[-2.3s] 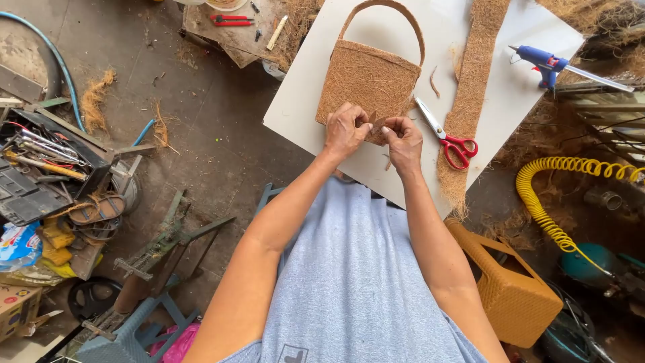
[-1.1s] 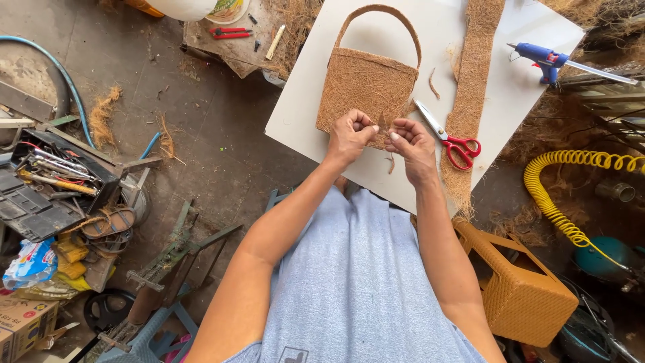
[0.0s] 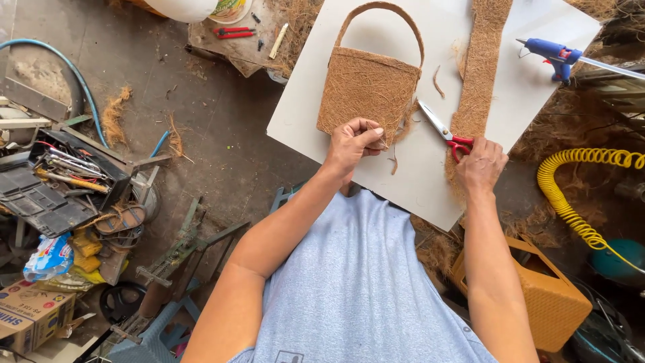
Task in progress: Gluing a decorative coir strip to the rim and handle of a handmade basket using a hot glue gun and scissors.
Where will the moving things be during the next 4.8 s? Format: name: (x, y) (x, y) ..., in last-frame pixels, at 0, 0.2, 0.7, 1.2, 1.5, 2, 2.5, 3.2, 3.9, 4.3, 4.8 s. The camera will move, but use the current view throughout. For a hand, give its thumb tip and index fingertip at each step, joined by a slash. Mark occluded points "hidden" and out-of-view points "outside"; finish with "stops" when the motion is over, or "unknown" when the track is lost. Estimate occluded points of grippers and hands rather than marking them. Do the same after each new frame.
red-handled scissors: (450, 138) (450, 138) (449, 138) (439, 151) (407, 171) (405, 166) (399, 171) (397, 173) (402, 171) (414, 175) (428, 181)
small leaf-shaped coir cutout: (387, 137) (388, 134) (384, 136) (387, 132) (395, 131) (392, 128) (390, 129) (389, 133) (389, 134) (382, 137) (371, 141)
left hand: (382, 131)/(379, 127) (380, 129)/(377, 124) (377, 128)/(375, 126) (381, 125)/(379, 123) (391, 126)/(389, 125) (390, 122)/(388, 120) (390, 121)/(388, 120) (388, 125)/(386, 124) (388, 127)/(387, 124) (379, 134)/(381, 130) (362, 150)/(381, 133)
right hand: (470, 160)/(473, 146) (465, 160)/(472, 144) (459, 158)/(467, 148) (436, 172)/(437, 166) (415, 191)/(404, 178) (401, 200)/(399, 170) (399, 202)/(398, 175) (393, 202)/(397, 178) (402, 199)/(403, 177) (419, 212)/(417, 181) (445, 216)/(436, 187)

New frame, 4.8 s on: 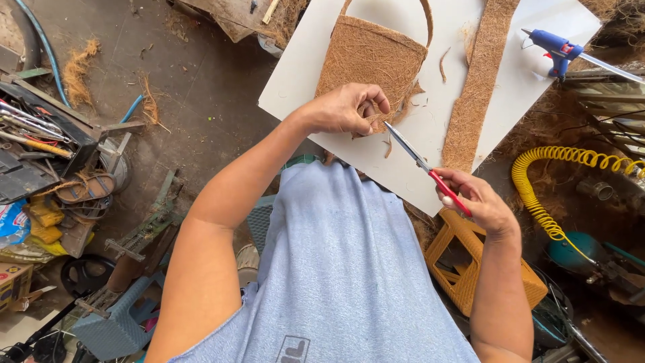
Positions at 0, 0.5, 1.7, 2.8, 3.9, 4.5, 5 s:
red-handled scissors: (426, 167) (422, 167) (441, 151) (430, 142) stops
long coir strip: (480, 81) (480, 81) (480, 81) (480, 81) (498, 84) (499, 88) (503, 86)
small leaf-shaped coir cutout: (376, 121) (370, 123) (358, 118) (358, 127) (352, 106) (341, 78) (338, 95)
left hand: (365, 130)/(386, 114) (361, 130)/(382, 115) (358, 116)/(360, 107) (354, 133)/(356, 114) (352, 106)/(348, 89) (339, 82)/(337, 69) (337, 98)/(332, 87)
right hand: (443, 203)/(433, 173) (443, 201)/(431, 175) (427, 174)/(442, 160) (400, 154)/(404, 126) (498, 148)/(497, 133) (506, 146)/(517, 126) (389, 151)/(382, 127)

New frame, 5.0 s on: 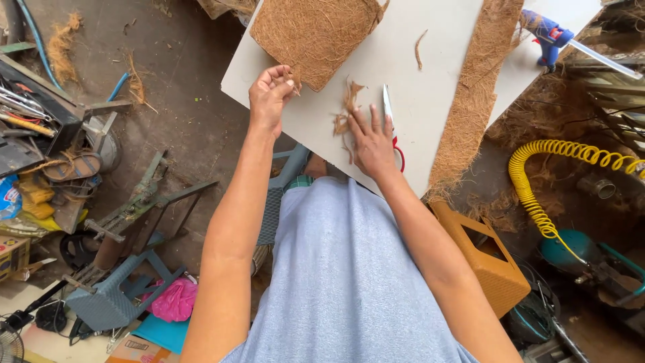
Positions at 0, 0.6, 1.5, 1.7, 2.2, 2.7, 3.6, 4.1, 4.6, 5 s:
long coir strip: (480, 76) (452, 54) (406, 83) (406, 83) (445, 87) (434, 84) stops
small leaf-shaped coir cutout: (294, 79) (339, 138) (381, 161) (362, 157) (314, 192) (314, 190) (327, 182) (394, 245) (424, 271) (445, 283)
left hand: (293, 82)/(289, 70) (336, 143)/(336, 131) (379, 158)/(378, 147) (362, 152)/(357, 142) (315, 199)/(302, 187) (319, 199)/(305, 177) (326, 189)/(324, 175) (397, 257)/(399, 242) (423, 283)/(425, 263) (442, 293)/(452, 276)
right hand: (357, 141)/(350, 116) (443, 123)/(444, 90) (447, 218)/(456, 210) (404, 183)/(418, 167) (504, 171)/(498, 158) (433, 199)/(426, 180) (416, 196)/(425, 186) (398, 247)/(397, 242) (426, 277)/(427, 271) (445, 286)/(443, 284)

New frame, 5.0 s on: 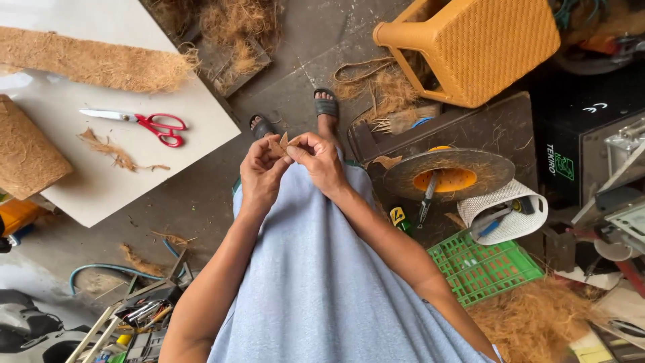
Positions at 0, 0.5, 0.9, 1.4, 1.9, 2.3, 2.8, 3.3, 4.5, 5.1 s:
blue hot glue gun: outside outside outside outside outside outside outside outside outside (21, 116)
small leaf-shaped coir cutout: (281, 146) (218, 153) (121, 174) (78, 195) (22, 164) (20, 168) (12, 171) (4, 171) outside (11, 167)
left hand: (292, 157)/(278, 133) (229, 162)/(206, 146) (130, 185)/(102, 176) (83, 207)/(57, 197) (34, 208)/(5, 208) (18, 186)/(3, 180) (2, 182)/outside outside outside/(4, 176) (16, 172)/(10, 173)
right hand: (289, 147)/(288, 146) (229, 159)/(228, 149) (132, 177)/(136, 171) (91, 195)/(95, 189) (30, 168)/(36, 166) (38, 162)/(42, 162) (31, 167)/(31, 163) (20, 171)/(18, 165) outside (36, 131)/(28, 124)

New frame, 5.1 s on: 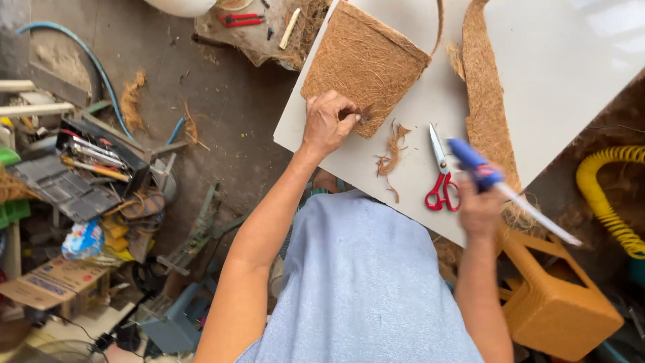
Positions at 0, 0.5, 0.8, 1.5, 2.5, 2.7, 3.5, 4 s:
blue hot glue gun: (476, 165) (386, 152) (385, 154) (382, 151) (380, 148) (380, 148) (380, 148) (390, 149)
small leaf-shaped coir cutout: (363, 114) (358, 108) (360, 107) (357, 102) (356, 104) (357, 105) (360, 107) (362, 109)
left hand: (358, 119)/(355, 115) (354, 113)/(349, 109) (353, 112)/(347, 109) (348, 107)/(346, 103) (347, 109)/(345, 104) (348, 110)/(345, 106) (350, 112)/(346, 109) (354, 115)/(350, 112)
right hand: (461, 174)/(473, 175) (377, 159)/(390, 150) (379, 160)/(390, 155) (377, 157)/(386, 152) (377, 155)/(388, 151) (377, 155)/(389, 150) (376, 155)/(388, 150) (383, 158)/(390, 150)

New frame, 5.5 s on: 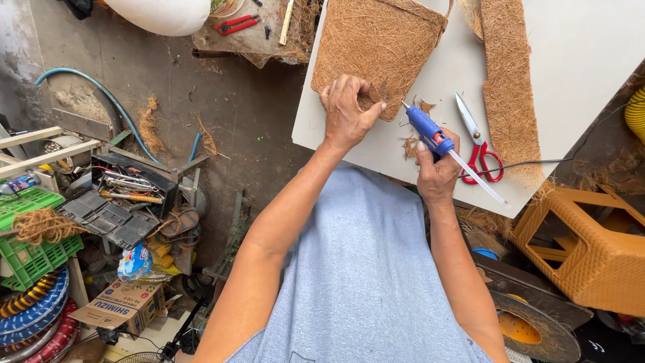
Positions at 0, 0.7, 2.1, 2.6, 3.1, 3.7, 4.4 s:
blue hot glue gun: (429, 131) (439, 130) (490, 123) outside outside outside (620, 61)
small leaf-shaped coir cutout: (378, 96) (378, 96) (379, 101) (382, 102) (391, 105) (386, 106) (382, 107)
left hand: (381, 106)/(367, 95) (382, 109)/(367, 95) (376, 126)/(382, 112) (367, 117)/(384, 114) (381, 125)/(394, 117) (384, 136)/(394, 114) (414, 177)/(392, 153)
right hand: (422, 143)/(431, 133) (430, 141)/(440, 133) (475, 132)/(472, 129) outside outside outside (598, 82)/(631, 60)

